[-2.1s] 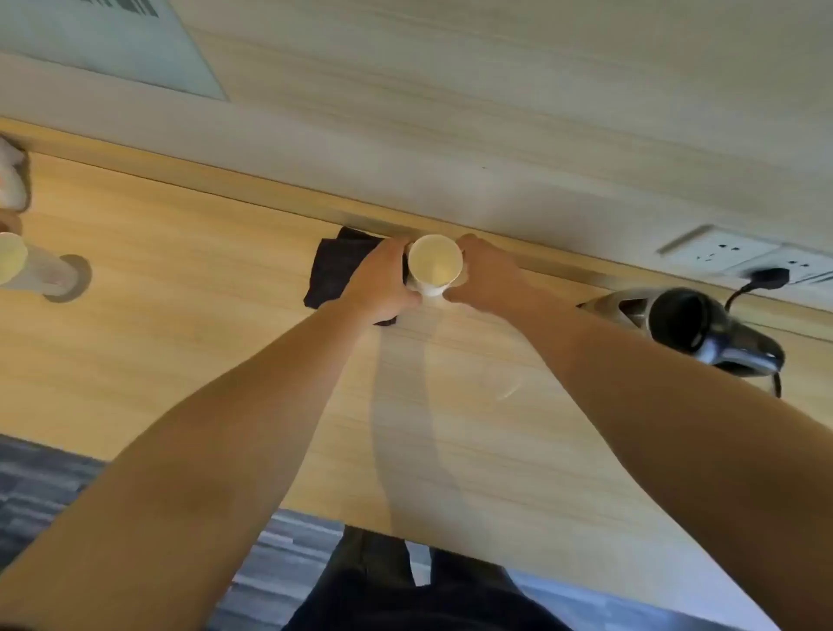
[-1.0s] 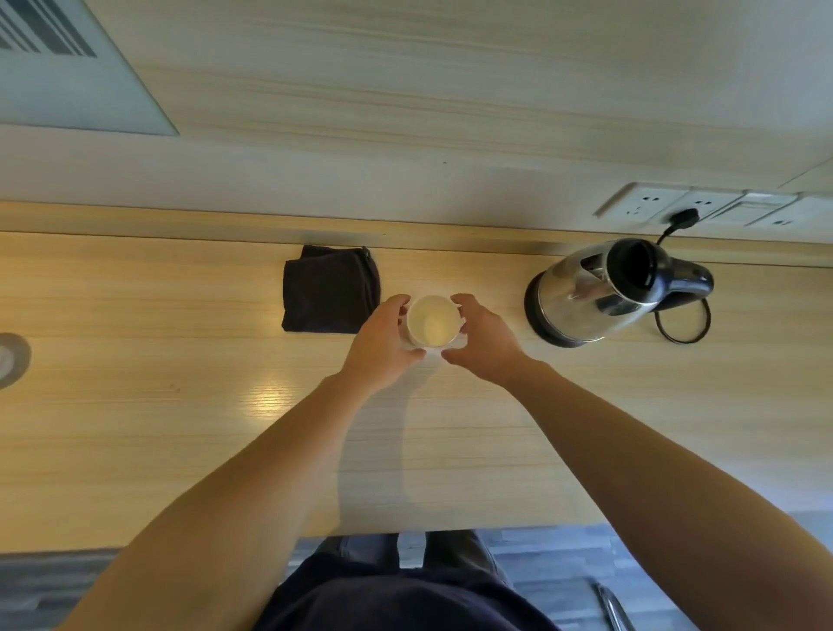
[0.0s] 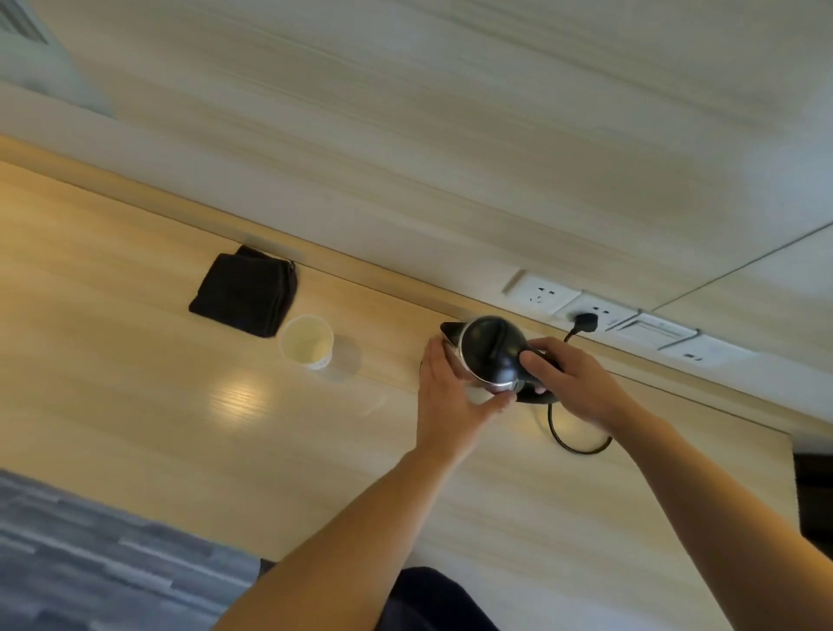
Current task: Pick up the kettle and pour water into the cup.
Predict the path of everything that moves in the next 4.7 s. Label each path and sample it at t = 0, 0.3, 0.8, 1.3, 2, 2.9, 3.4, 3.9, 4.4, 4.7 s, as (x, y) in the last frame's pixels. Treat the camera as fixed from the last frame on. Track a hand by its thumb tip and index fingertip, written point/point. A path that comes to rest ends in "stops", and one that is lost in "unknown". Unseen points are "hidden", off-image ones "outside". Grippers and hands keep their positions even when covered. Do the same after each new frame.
steel electric kettle: (492, 359) (491, 359) (458, 351) (393, 354) (377, 361) (383, 366) stops
left hand: (524, 389)/(450, 334) (521, 392)/(448, 334) (491, 381)/(429, 323) (413, 380)/(366, 330) (381, 384)/(354, 340) (372, 391)/(361, 357) (368, 389)/(359, 355) stops
right hand: (523, 355)/(519, 352) (525, 352)/(510, 350) (488, 330)/(489, 347) (397, 319)/(408, 337) (362, 321)/(396, 354) (354, 327)/(392, 354) (350, 324)/(391, 349) stops

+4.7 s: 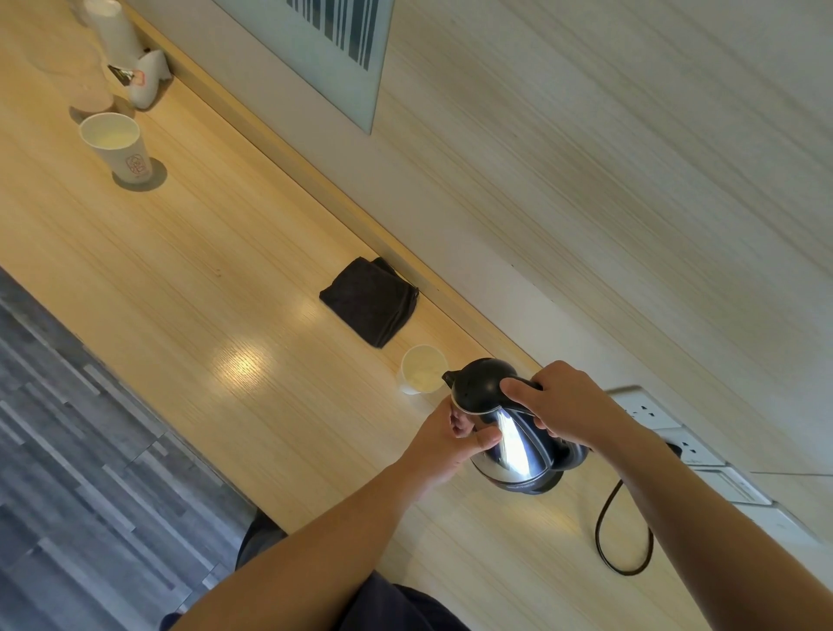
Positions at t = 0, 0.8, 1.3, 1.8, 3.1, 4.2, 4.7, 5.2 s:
steel electric kettle: (504, 423) (507, 424) (508, 424) (508, 425) (507, 421) (506, 412) (573, 440) (579, 448)
left hand: (490, 436)/(483, 404) (491, 437)/(485, 410) (494, 437)/(489, 417) (497, 436)/(491, 417) (497, 436)/(492, 419) (516, 442)/(492, 390) (578, 477)/(563, 421) (593, 484)/(572, 437)
right hand: (502, 379)/(531, 413) (504, 379)/(531, 410) (505, 378)/(532, 408) (504, 379)/(535, 409) (505, 376)/(532, 405) (536, 389)/(540, 420) (636, 440)/(616, 439) (638, 453)/(622, 448)

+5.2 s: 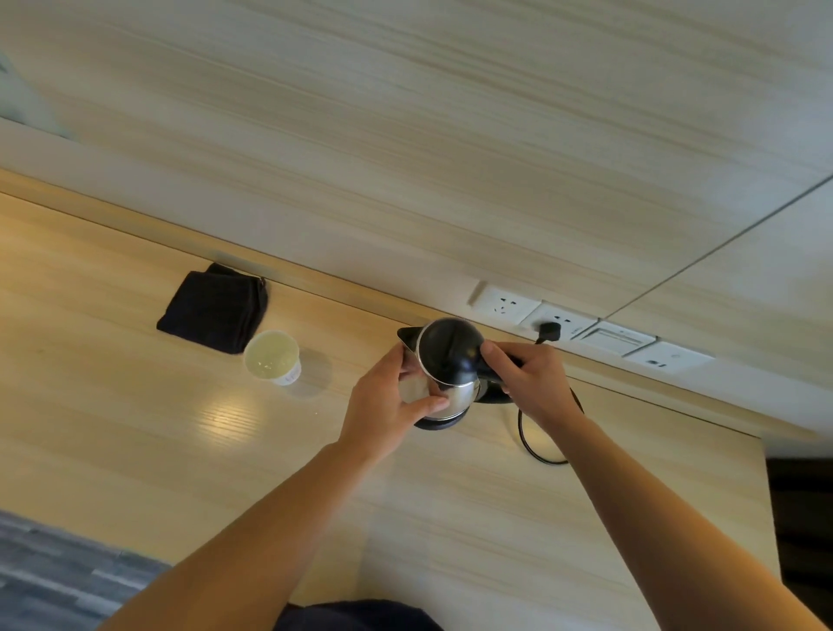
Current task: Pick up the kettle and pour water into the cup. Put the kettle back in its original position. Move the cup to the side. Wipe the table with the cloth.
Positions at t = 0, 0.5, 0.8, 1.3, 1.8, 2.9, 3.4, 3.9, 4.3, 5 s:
white paper cup: (273, 359) (273, 359) (273, 359) (273, 359) (273, 359) (307, 310) (311, 304) stops
dark folded cloth: (215, 310) (215, 310) (215, 310) (215, 310) (215, 310) (215, 310) (215, 310) (215, 310) (218, 306) (211, 345)
left hand: (450, 397)/(425, 360) (458, 409)/(435, 363) (458, 407)/(436, 358) (311, 399)/(278, 358) (250, 393)/(255, 335) (295, 333)/(299, 292) (296, 324)/(303, 285) (175, 302)/(163, 309) (195, 317)/(187, 321) (167, 337)/(168, 327)
right hand: (488, 347)/(475, 349) (495, 359)/(483, 355) (498, 357)/(484, 355) (403, 377)/(415, 338) (268, 394)/(312, 339) (297, 333)/(320, 301) (301, 330)/(328, 295) (245, 328)/(250, 341) (227, 318)/(243, 324) (194, 354)/(218, 322)

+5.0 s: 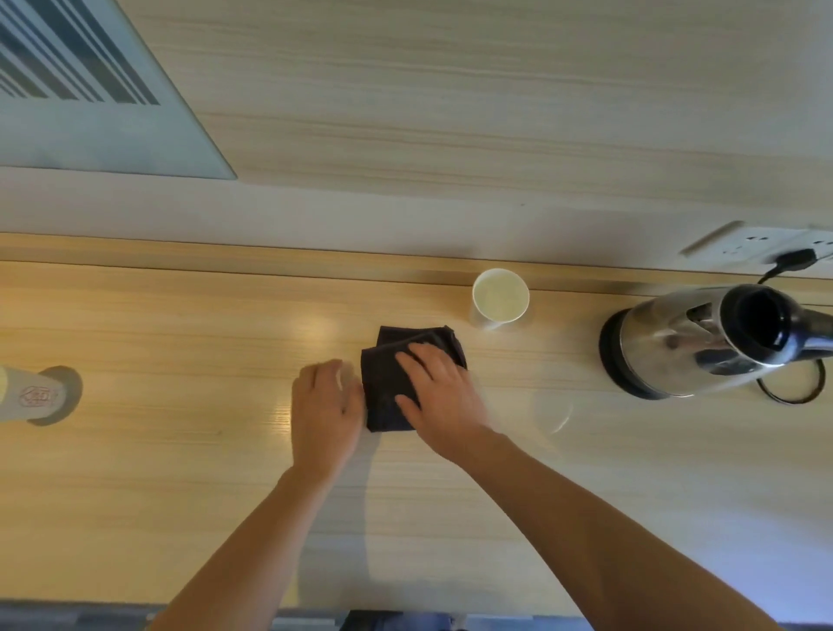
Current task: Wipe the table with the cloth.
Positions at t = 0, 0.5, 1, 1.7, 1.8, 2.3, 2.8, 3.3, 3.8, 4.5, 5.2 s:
dark folded cloth: (409, 376) (413, 379) (420, 423) (416, 523) (416, 540) outside (478, 383) (493, 429) (509, 566) (624, 456) (541, 378)
left hand: (354, 380)/(344, 369) (358, 392)/(343, 350) (360, 395)/(344, 352) (358, 398)/(346, 356) (360, 398)/(348, 355) (440, 431)/(435, 386) (435, 426)/(424, 382) (434, 427)/(418, 381) (437, 424)/(421, 379) (485, 440)/(461, 394) (486, 439)/(463, 393)
right hand: (400, 392)/(403, 348) (370, 404)/(379, 347) (376, 446)/(390, 384) (387, 539)/(389, 485) (388, 555)/(387, 502) (502, 592)/(465, 585) (448, 397)/(450, 353) (457, 451)/(464, 395) (481, 590)/(475, 532) (641, 435)/(600, 423) (515, 396)/(517, 351)

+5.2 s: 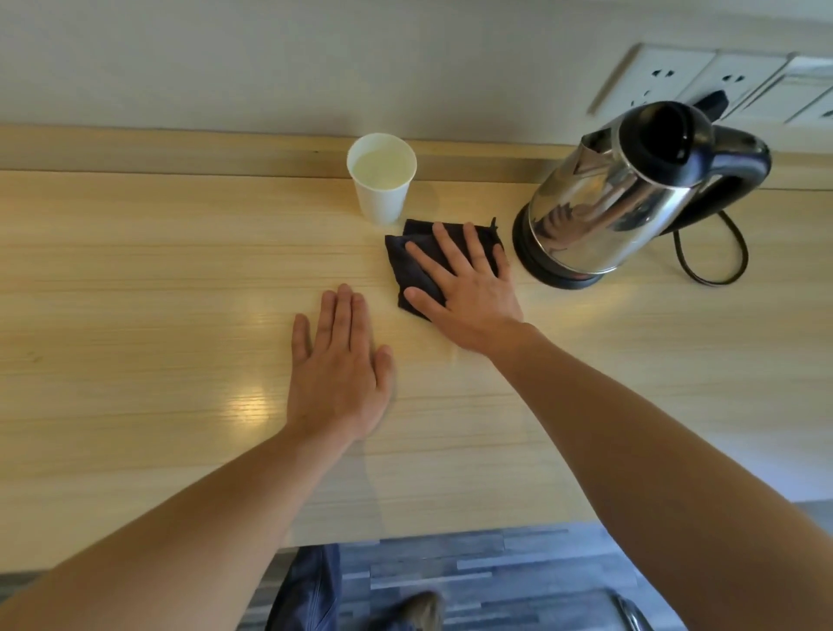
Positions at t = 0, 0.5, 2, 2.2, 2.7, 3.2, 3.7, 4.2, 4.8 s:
dark folded cloth: (442, 268) (457, 375) (518, 311) (520, 313) (546, 377) (565, 460) (683, 586) (622, 318) (628, 346)
left hand: (380, 341)/(353, 292) (380, 343)/(351, 295) (466, 360)/(448, 310) (469, 360)/(449, 309) (466, 358)/(446, 307) (466, 359)/(450, 307) (555, 363)/(527, 310) stops
right hand: (411, 288)/(415, 240) (423, 408)/(424, 346) (493, 319)/(493, 277) (486, 330)/(490, 280) (503, 414)/(505, 344) (536, 494)/(519, 435) (715, 519)/(650, 534) (609, 334)/(595, 292) (605, 369)/(592, 323)

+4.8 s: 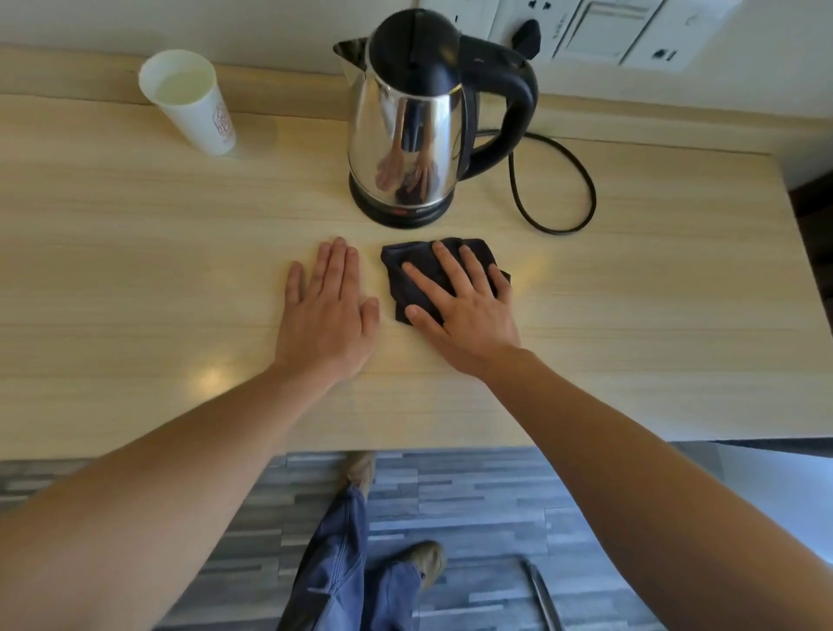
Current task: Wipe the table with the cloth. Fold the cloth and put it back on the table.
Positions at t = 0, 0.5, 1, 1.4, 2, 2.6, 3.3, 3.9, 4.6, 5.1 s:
dark folded cloth: (441, 282) (461, 392) (532, 468) (523, 254) (516, 268) (526, 381) (680, 315) (604, 277) (584, 427) (394, 626)
left hand: (369, 292)/(345, 245) (371, 293)/(348, 246) (445, 305)/(418, 258) (446, 302)/(419, 254) (446, 303)/(418, 256) (444, 306)/(419, 258) (516, 316)/(487, 266) (515, 316)/(486, 267) (487, 367)/(477, 321) (342, 563)/(400, 545)
right hand: (413, 303)/(411, 260) (435, 421)/(428, 375) (554, 444)/(527, 435) (505, 268)/(503, 232) (491, 284)/(493, 243) (500, 410)/(502, 357) (713, 300)/(677, 289) (569, 303)/(577, 260) (571, 469)/(564, 414) (431, 571)/(390, 549)

